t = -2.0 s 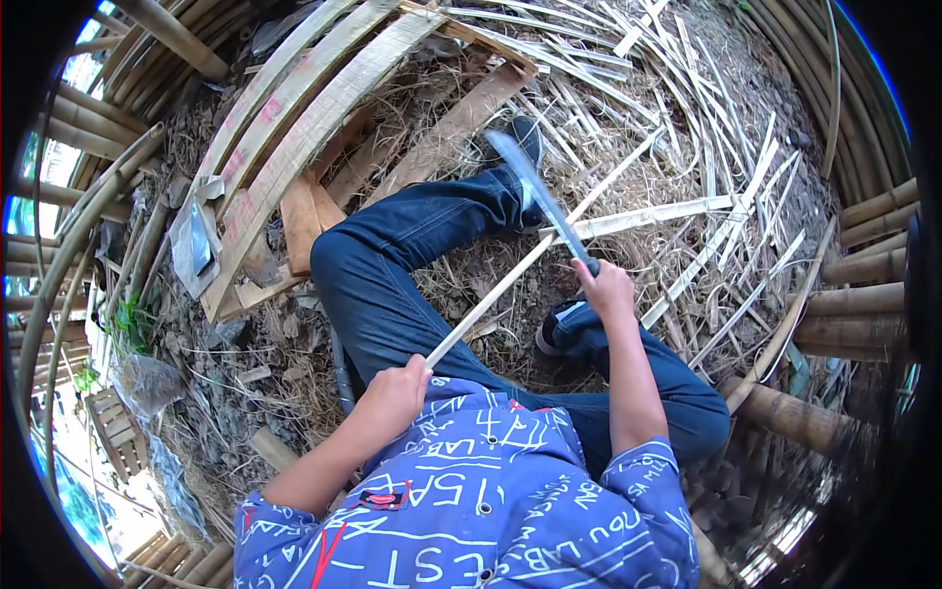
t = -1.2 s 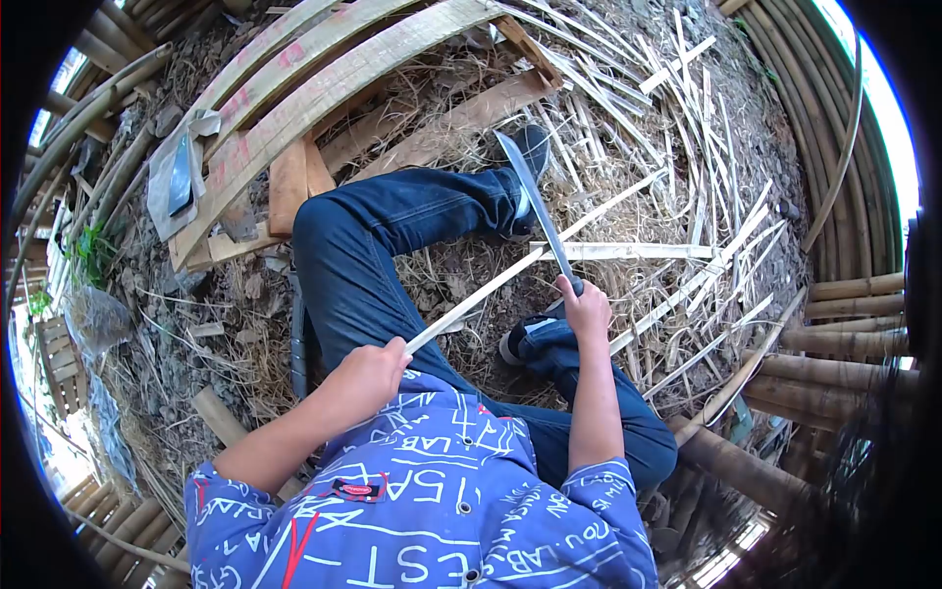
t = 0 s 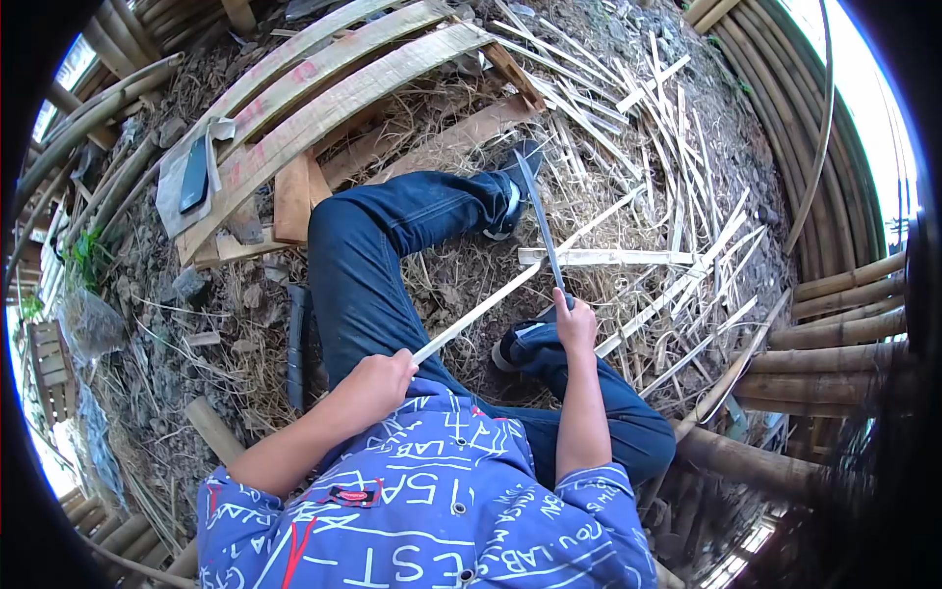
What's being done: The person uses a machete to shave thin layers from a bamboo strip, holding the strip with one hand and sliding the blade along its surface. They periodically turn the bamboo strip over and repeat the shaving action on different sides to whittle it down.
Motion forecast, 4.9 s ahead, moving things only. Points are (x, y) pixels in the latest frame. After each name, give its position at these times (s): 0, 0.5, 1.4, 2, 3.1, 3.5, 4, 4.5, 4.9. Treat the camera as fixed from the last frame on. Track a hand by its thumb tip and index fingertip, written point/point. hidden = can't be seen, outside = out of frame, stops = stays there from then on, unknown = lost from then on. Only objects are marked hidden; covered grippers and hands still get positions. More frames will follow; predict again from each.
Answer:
machete with dark handle: (546, 236) (558, 225) (673, 238) (605, 250) (685, 266) (701, 200) (726, 229) (712, 204) (599, 230)
long pale bamboo strip: (523, 277) (514, 295) (619, 258) (614, 275) (619, 266) (618, 242) (614, 242) (634, 224) (590, 227)
left hand: (415, 363)/(403, 367) (401, 378)/(389, 381) (533, 303)/(523, 320) (539, 328)/(534, 341) (536, 313)/(529, 331) (535, 303)/(523, 329) (533, 319)/(523, 326) (534, 297)/(523, 315) (528, 286)/(520, 292)
right hand: (555, 283)/(563, 305) (571, 272)/(585, 293) (686, 285)/(686, 313) (625, 290)/(632, 308) (682, 299)/(671, 324) (712, 243)/(716, 272) (726, 260)/(709, 292) (711, 255)/(698, 284) (631, 274)/(645, 291)

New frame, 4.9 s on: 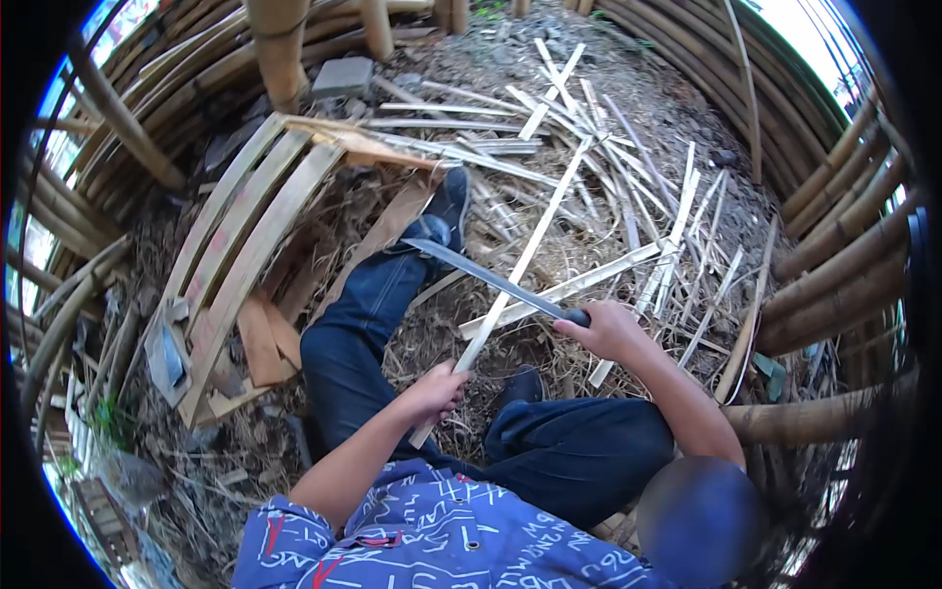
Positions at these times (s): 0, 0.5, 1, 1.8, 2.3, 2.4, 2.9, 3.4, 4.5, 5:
machete with dark handle: (512, 290) (458, 344) (531, 285) (488, 318) (491, 310) (457, 344) (491, 319) (488, 326) (487, 333) (538, 300)
long pale bamboo strip: (508, 287) (503, 304) (491, 330) (484, 347) (484, 353) (488, 352) (472, 372) (467, 376) (465, 362) (469, 364)
left hand: (467, 367)/(463, 375) (472, 381)/(466, 401) (453, 418)/(452, 431) (442, 435)/(431, 436) (434, 443)/(422, 442) (435, 445)/(425, 441) (400, 477)/(395, 469) (386, 478)/(379, 476) (382, 459)/(368, 456) (383, 459)/(370, 456)
right hand: (557, 321)/(586, 326) (509, 379)/(543, 376) (562, 323)/(581, 335) (518, 355)/(545, 363) (517, 358)/(537, 371) (494, 388)/(522, 396) (524, 351)/(552, 354) (523, 359)/(549, 361) (516, 367)/(544, 372) (552, 333)/(571, 354)

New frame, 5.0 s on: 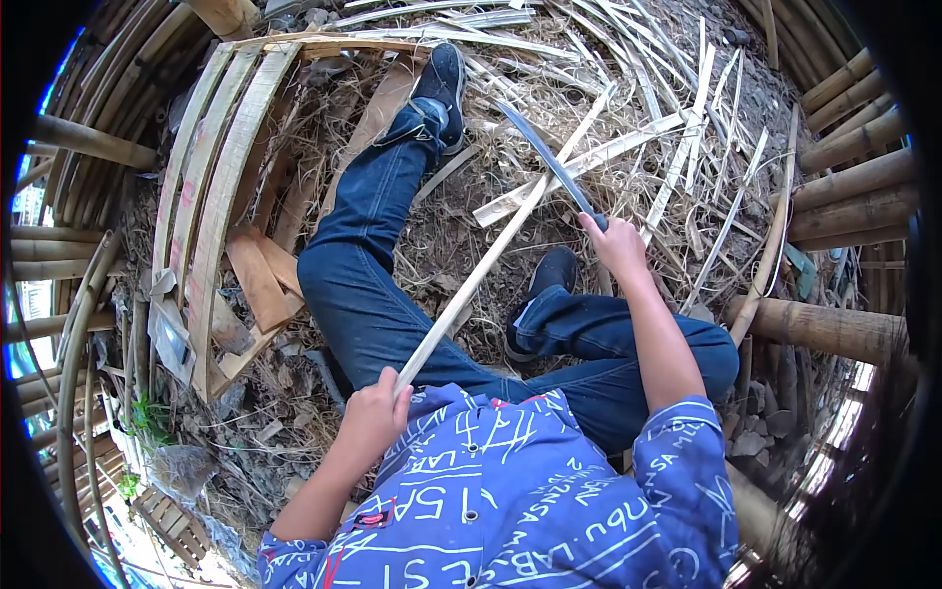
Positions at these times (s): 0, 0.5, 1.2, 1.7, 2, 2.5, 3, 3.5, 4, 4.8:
machete with dark handle: (561, 174) (466, 248) (409, 309) (421, 325) (432, 309) (532, 210) (430, 313) (535, 209) (544, 180) (497, 202)
long pale bamboo strip: (490, 256) (493, 254) (488, 278) (498, 277) (496, 273) (477, 287) (496, 270) (488, 276) stops
left hand: (408, 386)/(393, 385) (417, 377)/(413, 383) (434, 386)/(419, 387) (459, 404)/(436, 397) (460, 404)/(436, 391) (440, 421)/(418, 404) (456, 410)/(435, 393) (437, 426)/(437, 403) (437, 428)/(441, 401) (438, 400)/(422, 373)
right hand: (582, 211)/(605, 234) (508, 294)/(533, 306) (473, 355)/(503, 345) (483, 360)/(523, 345) (498, 345)/(537, 333) (565, 266)/(589, 279) (491, 356)/(532, 343) (567, 266)/(589, 283) (571, 221)/(593, 239) (532, 264)/(554, 280)

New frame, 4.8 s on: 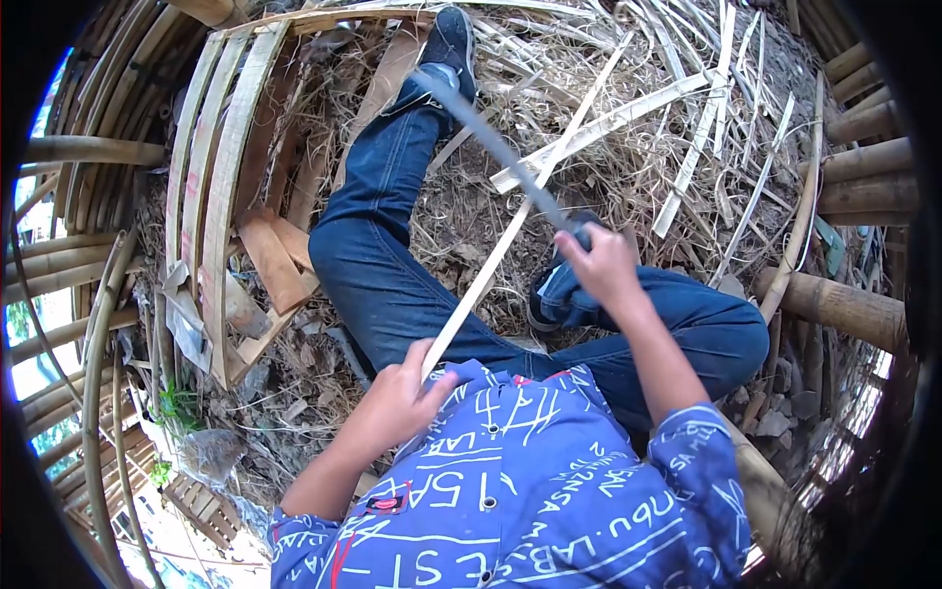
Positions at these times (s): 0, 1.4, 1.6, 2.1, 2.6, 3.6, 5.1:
machete with dark handle: (514, 166) (555, 153) (483, 199) (439, 277) (554, 156) (441, 255) (487, 214)
long pale bamboo strip: (506, 239) (507, 243) (505, 237) (518, 229) (521, 250) (506, 199) (490, 215)
left hand: (455, 381)/(438, 352) (434, 377)/(421, 374) (440, 365)/(427, 362) (457, 355)/(445, 349) (459, 375)/(443, 368) (457, 316)/(445, 309) (439, 328)/(429, 323)
right hand: (554, 233)/(578, 249) (585, 206)/(611, 220) (531, 265)/(555, 276) (496, 320)/(537, 312) (591, 203)/(621, 212) (493, 309)/(521, 318) (545, 259)/(577, 256)

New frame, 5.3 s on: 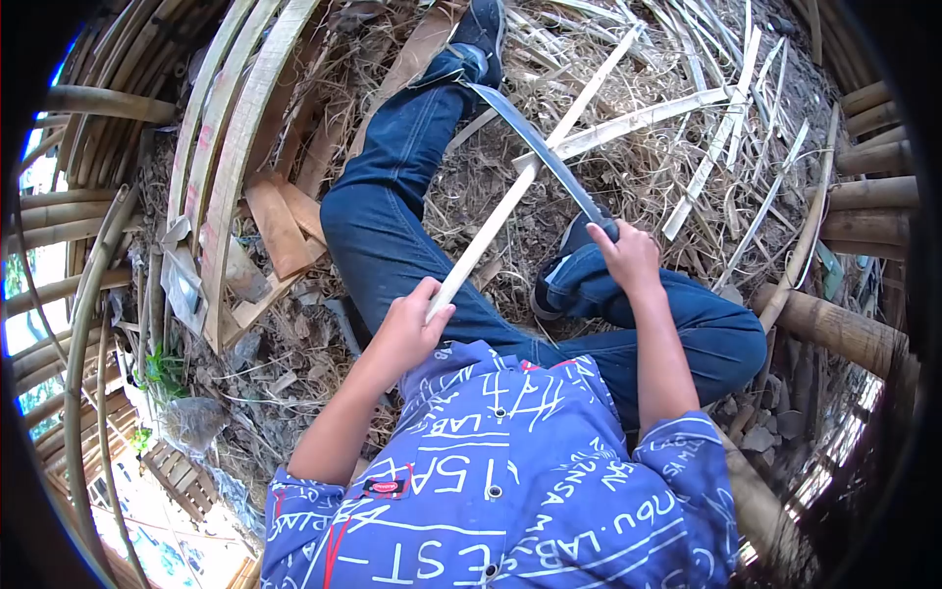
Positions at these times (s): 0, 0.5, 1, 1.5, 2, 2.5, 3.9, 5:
machete with dark handle: (553, 163) (517, 172) (543, 157) (539, 152) (527, 174) (551, 166) (538, 185) (555, 186)
left hand: (453, 301)/(442, 294) (453, 310)/(451, 318) (449, 313)/(448, 319) (450, 310)/(450, 310) (458, 292)/(453, 315) (459, 292)/(447, 314) (448, 303)/(440, 321) (450, 292)/(442, 313)
right hand: (590, 222)/(613, 235) (563, 225)/(593, 235) (582, 205)/(608, 215) (583, 209)/(610, 213) (572, 225)/(606, 227) (592, 205)/(623, 212) (572, 233)/(611, 232) (599, 224)/(628, 208)

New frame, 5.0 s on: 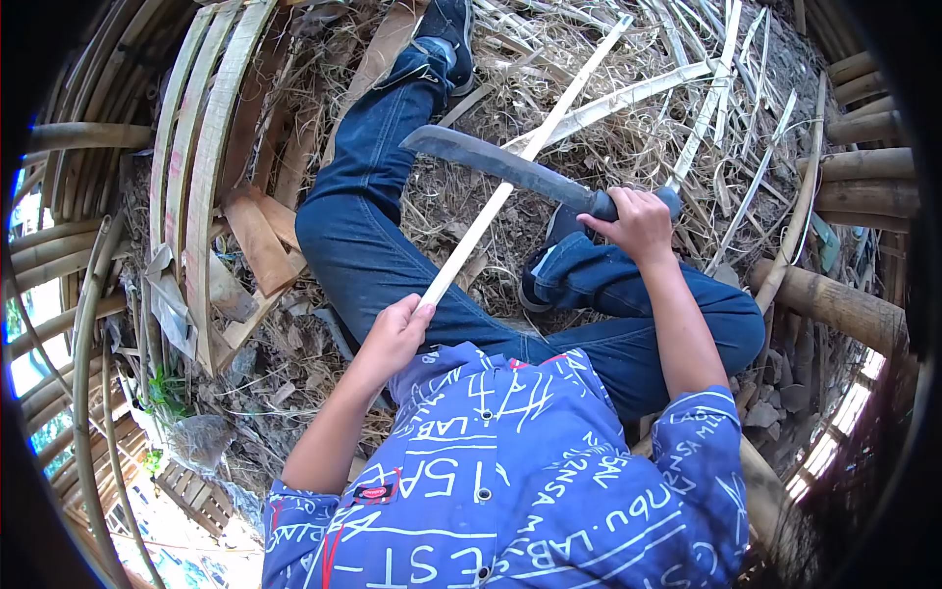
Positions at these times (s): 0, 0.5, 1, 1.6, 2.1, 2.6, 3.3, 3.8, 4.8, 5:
machete with dark handle: (533, 178) (513, 192) (506, 212) (466, 256) (471, 239) (486, 203) (486, 218) (479, 232) (472, 257) (460, 268)
right hand: (581, 215)/(611, 195) (574, 219)/(602, 198) (568, 234)/(593, 214) (521, 280)/(552, 262) (528, 265)/(563, 251) (544, 248)/(577, 234) (549, 263)/(578, 241) (545, 263)/(570, 242) (545, 276)/(571, 252) (536, 284)/(558, 260)

